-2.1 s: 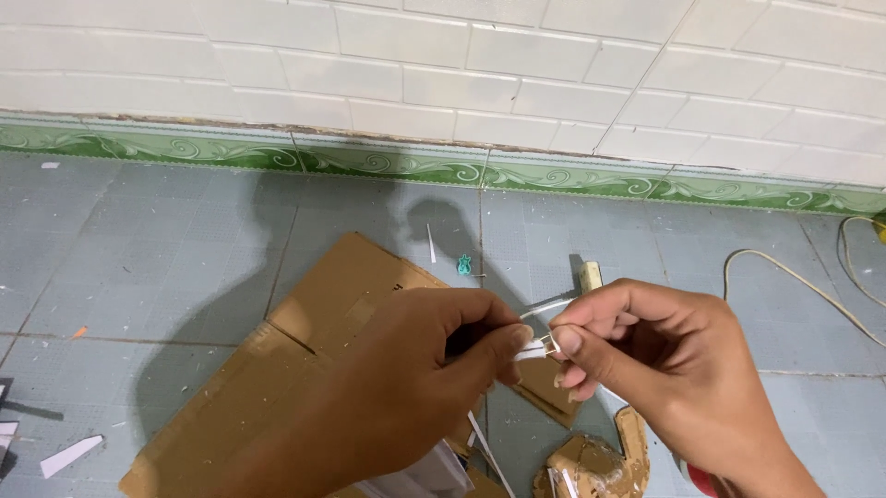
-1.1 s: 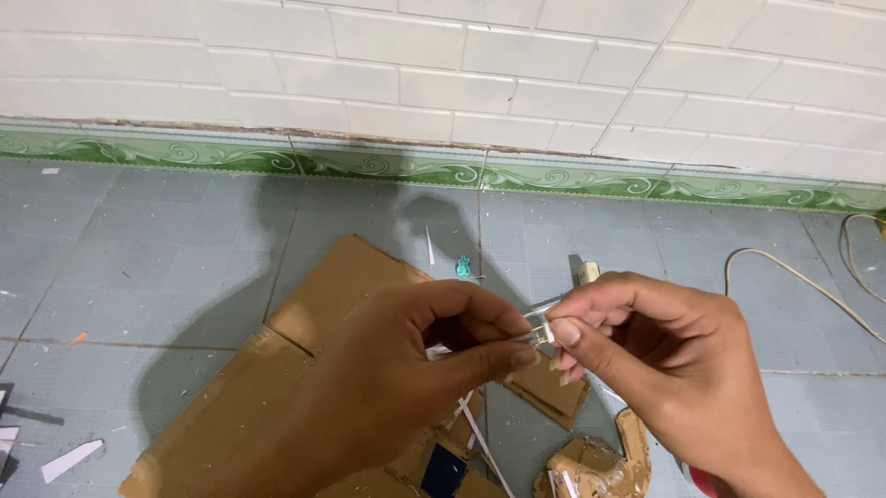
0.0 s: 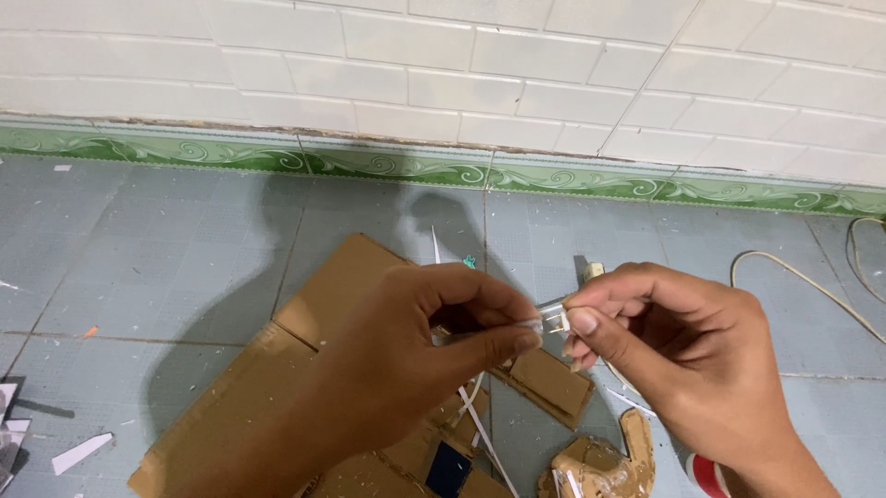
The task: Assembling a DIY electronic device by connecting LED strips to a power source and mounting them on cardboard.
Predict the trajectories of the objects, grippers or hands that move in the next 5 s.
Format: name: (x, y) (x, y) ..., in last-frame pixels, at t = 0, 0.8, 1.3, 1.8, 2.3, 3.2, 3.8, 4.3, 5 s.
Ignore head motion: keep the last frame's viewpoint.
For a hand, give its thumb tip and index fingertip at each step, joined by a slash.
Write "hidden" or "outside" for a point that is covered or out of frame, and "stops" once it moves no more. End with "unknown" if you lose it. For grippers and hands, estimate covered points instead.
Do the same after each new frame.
white panel with LED strip: (443, 336) (461, 333) (459, 335) (453, 334) (448, 395) (511, 323) (444, 443) (397, 465) (390, 472)
small two-pin connector: (558, 321) (558, 319) (555, 327) (541, 324) (519, 328) (524, 317) (530, 313) (559, 309) (566, 321)
left hand: (534, 352)/(534, 336) (541, 345)/(535, 338) (537, 348)/(535, 342) (531, 344)/(528, 340) (496, 342)/(491, 328) (501, 336)/(510, 353) (507, 305)/(518, 344) (539, 300)/(560, 357) (542, 310)/(545, 366)
right hand: (578, 329)/(569, 311) (577, 336)/(570, 311) (572, 336)/(567, 320) (556, 332)/(548, 316) (536, 335)/(521, 331) (536, 323)/(527, 314) (547, 322)/(533, 306) (578, 314)/(569, 304) (579, 331)/(569, 319)

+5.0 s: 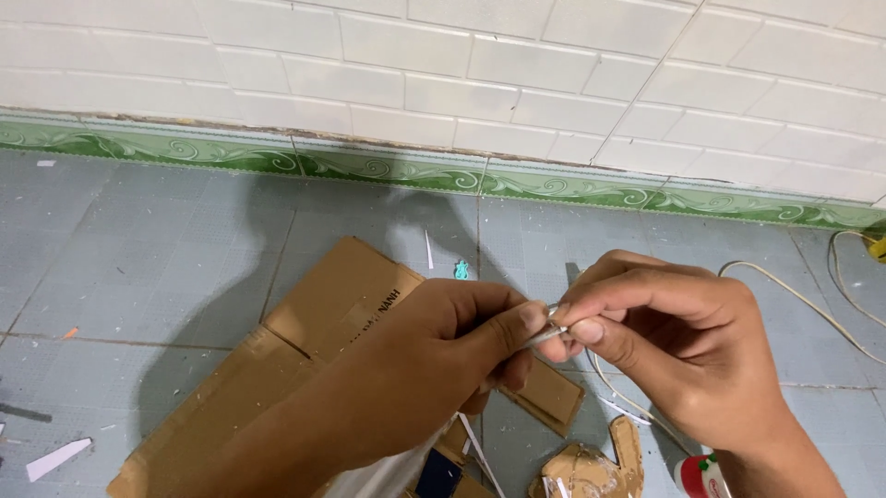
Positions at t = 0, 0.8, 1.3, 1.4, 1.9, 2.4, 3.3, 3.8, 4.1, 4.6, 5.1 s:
white panel with LED strip: (383, 476) (451, 428) (372, 423) (357, 426) (335, 418) (314, 379) (344, 375) (336, 372) (327, 367) (334, 359) (325, 358)
white power cord with connector: (551, 309) (551, 309) (551, 309) (487, 338) (479, 313) (499, 315) (509, 287) (511, 277) (521, 277) (529, 274) (497, 303)
cream power strip: (580, 301) (580, 301) (580, 301) (580, 301) (580, 301) (558, 291) (550, 295) stops
left hand: (537, 315)/(539, 370) (538, 319)/(532, 358) (438, 305)/(442, 311) (398, 324)/(395, 336) (370, 340)/(382, 359) (460, 364)/(458, 361) (493, 346)/(495, 333) (486, 343)/(476, 348) (481, 344)/(465, 355) (489, 335)/(473, 359) (482, 343)/(465, 368)
right hand: (573, 336)/(565, 324) (576, 336)/(567, 320) (490, 321)/(484, 315) (463, 390)/(464, 398) (449, 371)/(442, 367) (525, 335)/(507, 322) (522, 336)/(505, 347) (511, 336)/(497, 337) (513, 341)/(499, 331) stops

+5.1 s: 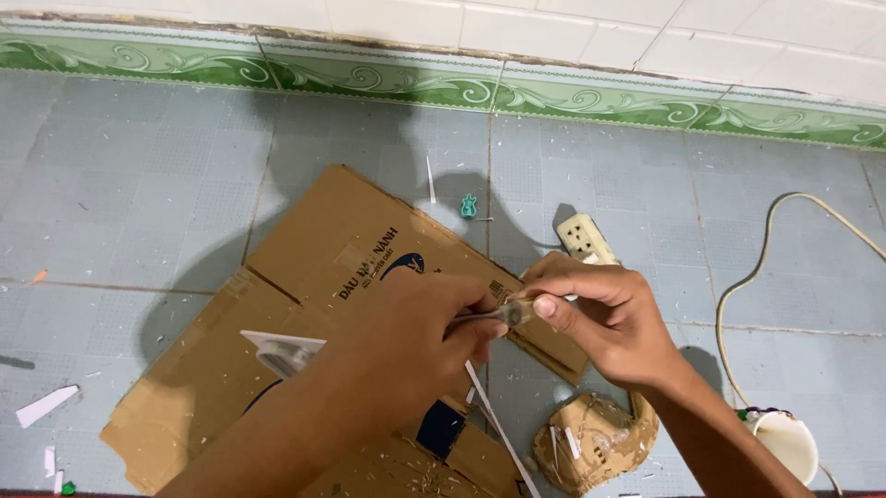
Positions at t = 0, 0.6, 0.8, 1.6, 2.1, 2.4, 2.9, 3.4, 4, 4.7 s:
white panel with LED strip: (284, 354) (285, 353) (283, 352) (287, 388) (298, 394) (309, 405) (286, 393) (272, 380) (275, 366) (276, 363)
white power cord with connector: (523, 308) (525, 310) (527, 311) (530, 323) (538, 318) (536, 321) (512, 321) stops
left hand: (495, 329)/(472, 362) (501, 334)/(486, 354) (501, 334)/(486, 340) (491, 353)/(491, 353) (498, 354)/(495, 323) (513, 358)/(505, 332) (488, 347)/(476, 351) (479, 340)/(481, 351) (504, 339)/(465, 313) (501, 343)/(473, 333)
right hand: (537, 312)/(522, 301) (538, 319)/(524, 304) (542, 317)/(525, 304) (533, 311)/(506, 325) (546, 308)/(523, 317) (545, 318)/(520, 312) (528, 329)/(514, 318) (526, 332)/(517, 310) (531, 327)/(518, 304) (527, 321)/(515, 306)

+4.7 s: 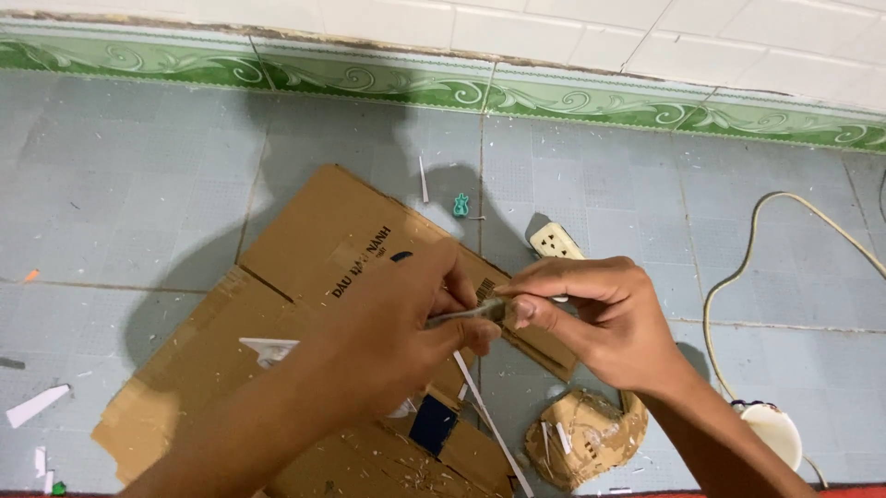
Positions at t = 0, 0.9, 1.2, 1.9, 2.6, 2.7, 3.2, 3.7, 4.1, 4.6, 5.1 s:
white panel with LED strip: (271, 353) (280, 339) (272, 342) (369, 385) (421, 423) (428, 417) (380, 453) (426, 433) (442, 327) (363, 411) (320, 339)
white power cord with connector: (501, 308) (544, 315) (538, 317) (589, 302) (545, 261) (541, 246) (534, 265) (552, 238) (500, 258) (533, 225) (583, 253)
left hand: (492, 333)/(465, 323) (450, 330)/(442, 364) (447, 331)/(438, 358) (369, 343)/(368, 301) (295, 245)/(305, 263) (291, 240)/(307, 266) (295, 249)/(354, 252) (327, 246)/(365, 248) (301, 288)/(302, 291) (279, 283)/(297, 277) (305, 339)/(303, 321)
right hand: (518, 312)/(507, 297) (505, 329)/(488, 318) (499, 330)/(484, 318) (563, 297)/(543, 283) (528, 260)/(541, 225) (483, 368)/(488, 346) (434, 495)/(383, 461) (530, 417)/(459, 384) (470, 358)/(472, 301) (456, 423)/(428, 417) (494, 254)/(546, 135)

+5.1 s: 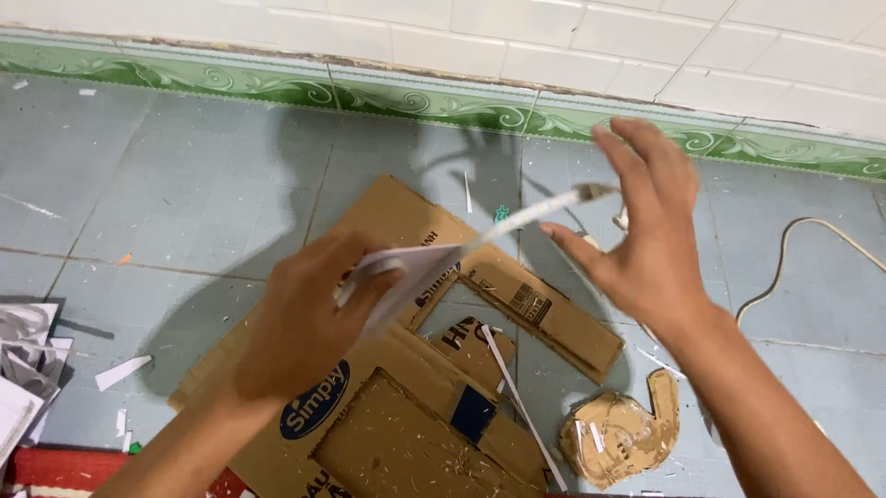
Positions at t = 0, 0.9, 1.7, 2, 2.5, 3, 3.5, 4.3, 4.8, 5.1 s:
white panel with LED strip: (408, 279) (358, 262) (365, 248) (366, 248) (385, 260) (387, 276) (360, 353) (406, 297) (381, 293) (368, 300)
white power cord with connector: (620, 214) (610, 291) (581, 280) (575, 274) (568, 277) (569, 280) (578, 237) (596, 227) (583, 212) (582, 212)
cream power strip: (592, 246) (592, 246) (592, 246) (592, 246) (592, 246) (592, 246) (589, 262) (592, 284) (587, 292) (587, 290)
left hand: (398, 277)/(396, 265) (342, 285)/(345, 254) (351, 270)/(360, 245) (354, 258)/(363, 251) (350, 300)/(388, 265) (340, 295)/(384, 255) (333, 310)/(329, 285) (390, 320)/(382, 306) (360, 245)/(353, 249) (343, 265)/(337, 265)
right hand: (541, 228)/(591, 129) (556, 300)/(547, 271) (543, 289)/(542, 296) (549, 282)/(545, 284) (540, 284)/(526, 262) (543, 285)/(536, 280) (599, 283)/(597, 236) (615, 280)/(613, 272) (612, 283)/(610, 278) (605, 293)/(609, 280)

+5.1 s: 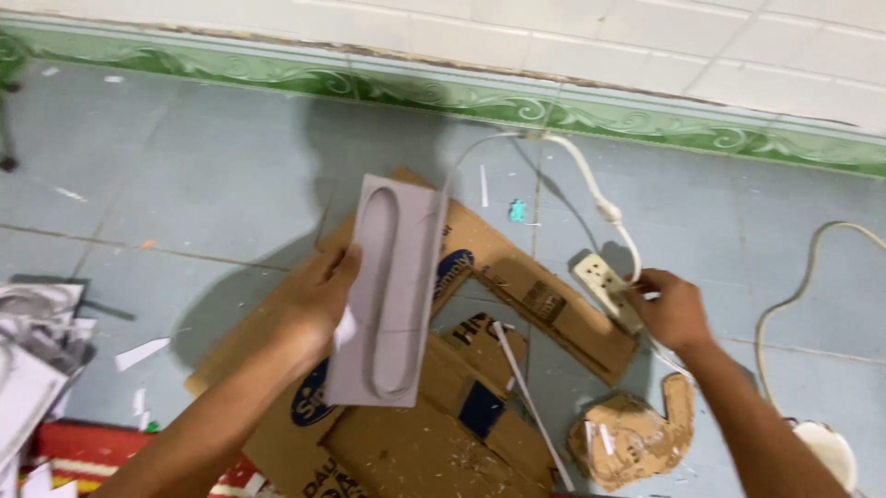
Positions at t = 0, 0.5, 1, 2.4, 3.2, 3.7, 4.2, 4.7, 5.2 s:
white panel with LED strip: (388, 290) (371, 306) (376, 309) (416, 312) (416, 312) (421, 326) (355, 306) (306, 329) (196, 318)
white power cord with connector: (608, 210) (597, 216) (602, 214) (572, 226) (574, 179) (544, 324) (482, 428) (485, 417) (477, 363)
cream power strip: (609, 290) (608, 290) (609, 288) (615, 285) (633, 310) (628, 295) stops
left hand: (365, 254)/(358, 254) (352, 259)/(352, 269) (347, 274)/(355, 296) (608, 286)/(615, 280) (620, 285)/(609, 274) (467, 361)/(468, 356) (377, 333)/(374, 323) (321, 354)/(324, 342) (399, 320)/(405, 331)
right hand: (628, 293)/(632, 281) (625, 300)/(630, 294) (628, 295)/(638, 291) (644, 287)/(638, 278) (674, 225)/(675, 212) (593, 453)/(590, 432) (499, 470)/(496, 466) (472, 320)/(472, 298) (444, 338)/(429, 310)

